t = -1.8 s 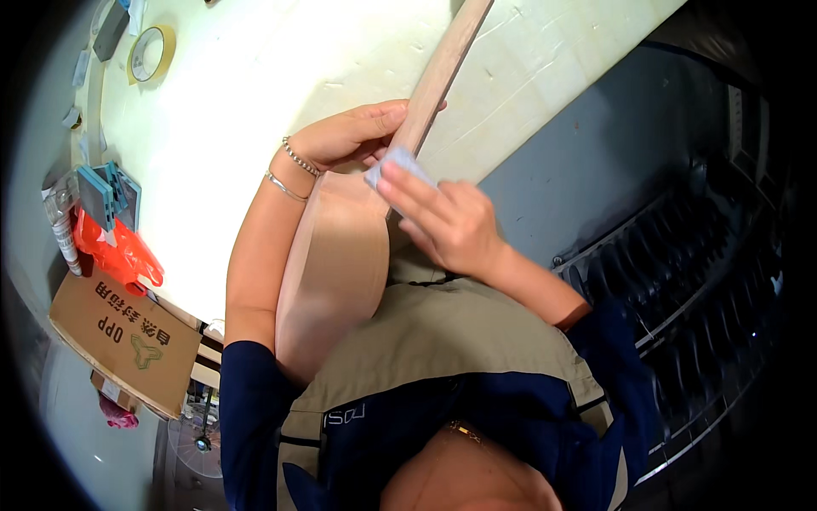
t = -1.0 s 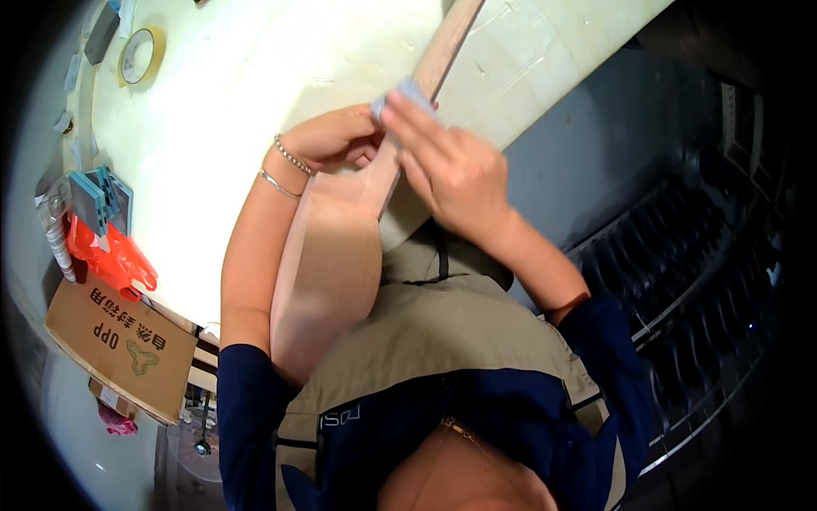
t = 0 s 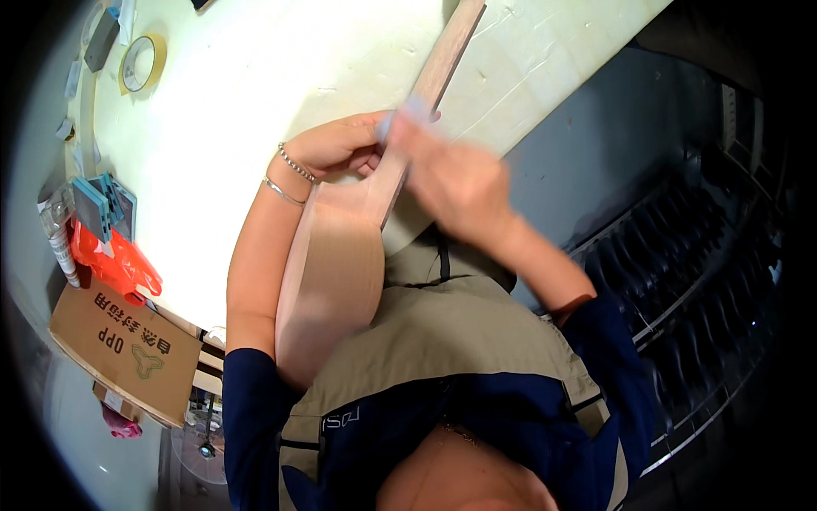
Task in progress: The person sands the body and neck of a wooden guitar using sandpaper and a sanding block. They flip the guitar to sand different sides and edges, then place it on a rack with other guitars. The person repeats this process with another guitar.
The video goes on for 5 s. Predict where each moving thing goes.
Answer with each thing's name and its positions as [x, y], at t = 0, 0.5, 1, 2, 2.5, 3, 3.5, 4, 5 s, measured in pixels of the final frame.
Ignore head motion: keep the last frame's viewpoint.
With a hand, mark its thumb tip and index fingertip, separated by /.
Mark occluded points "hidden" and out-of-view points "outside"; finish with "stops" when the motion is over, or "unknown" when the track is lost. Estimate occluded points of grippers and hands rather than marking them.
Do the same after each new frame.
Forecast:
small unfinished wooden guitar: [347, 235] [342, 234] [344, 234] [347, 236] [344, 237] [343, 236] [335, 239] [335, 239] [213, 393]
gray sandpaper piece: [403, 120] [398, 139] [411, 96] [383, 141] [406, 76] [560, 39] [527, 61] [520, 59] [448, 0]
left hand: [396, 118]/[422, 127] [391, 116]/[423, 123] [393, 121]/[414, 131] [395, 122]/[423, 124] [393, 122]/[415, 134] [393, 151]/[424, 126] [425, 91]/[426, 81] [388, 193]/[417, 118] [192, 509]/[168, 472]
right hand: [422, 161]/[401, 127] [424, 180]/[397, 152] [423, 156]/[402, 117] [406, 187]/[377, 157] [421, 150]/[394, 115] [537, 52]/[545, 18] [526, 73]/[531, 46] [517, 67]/[524, 44] [384, 110]/[342, 105]

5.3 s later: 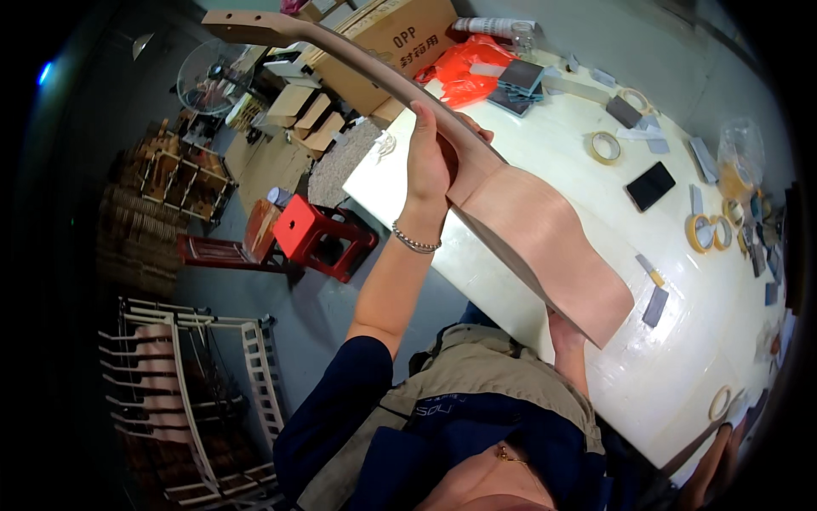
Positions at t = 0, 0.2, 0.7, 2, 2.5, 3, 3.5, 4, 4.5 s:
small unfinished wooden guitar: [498, 204] [503, 201] [495, 228] [486, 227] [492, 235] [504, 247] [504, 253] [341, 311] [286, 354]
left hand: [410, 102]/[455, 117] [409, 126]/[430, 125] [359, 192]/[407, 170] [309, 195]/[336, 147] [319, 202]/[348, 150] [340, 213]/[370, 162] [346, 228]/[369, 175] [270, 296]/[257, 278] [227, 346]/[218, 336]
right hand: [598, 296]/[582, 271] [627, 294]/[609, 270] [605, 317]/[600, 279] [587, 281]/[558, 280] [555, 310]/[530, 314] [549, 309]/[526, 318] [539, 303]/[519, 317] [497, 290]/[475, 310] [394, 299]/[389, 317]

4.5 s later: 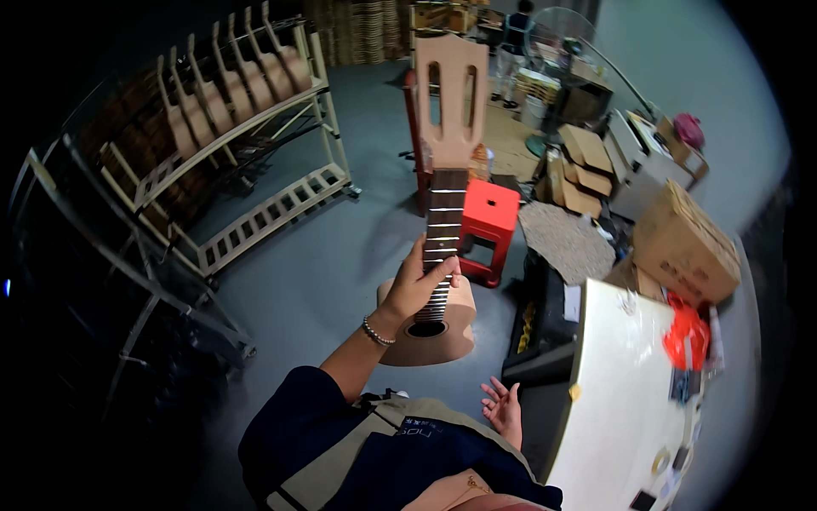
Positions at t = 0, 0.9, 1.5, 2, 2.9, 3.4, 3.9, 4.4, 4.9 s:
small unfinished wooden guitar: [430, 309] [238, 201] [156, 145] [159, 91] [156, 113] [171, 109] stops
cream wheeled rack of guitars: [230, 141] [230, 141] [230, 141] [230, 141] [230, 141] [242, 152] [255, 172] [259, 191] [263, 183]
left hand: [454, 261]/[454, 236] [202, 203]/[187, 205] [128, 151]/[111, 152] [134, 104]/[127, 101] [146, 110]/[145, 113] [144, 191]/[139, 204] [167, 195]/[163, 207] [183, 176]/[179, 184] [210, 144]/[207, 150]
right hand: [520, 383]/[493, 380] [375, 222]/[371, 233] [307, 212]/[306, 222] [293, 175]/[294, 184] [263, 138]/[260, 150] [256, 136]/[247, 141] [252, 146]/[246, 150] [260, 163]/[256, 167] [251, 161]/[259, 169]

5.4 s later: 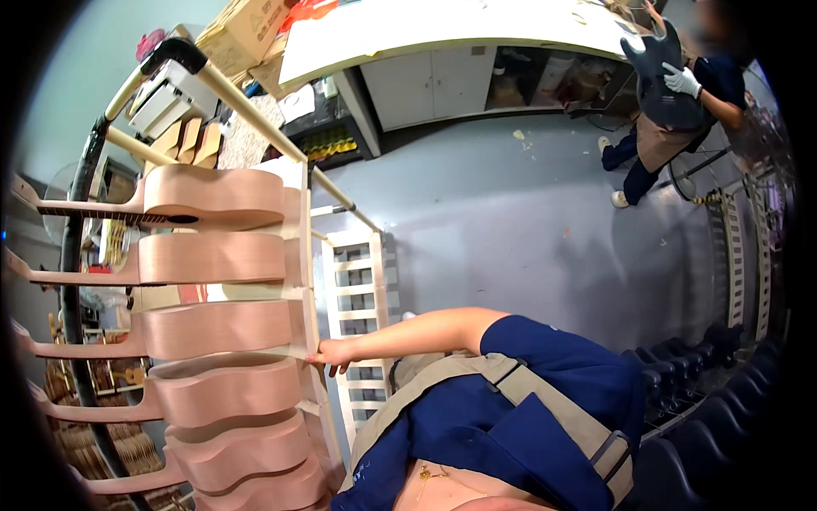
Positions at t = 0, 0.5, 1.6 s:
cream wheeled rack of guitars: [300, 339] [302, 326] [255, 313]
left hand: [283, 421]/[289, 430] [315, 364]/[318, 371] [315, 229]/[323, 238]
right hand: [302, 356]/[307, 362] [383, 316]/[379, 311] [505, 114]/[493, 127]

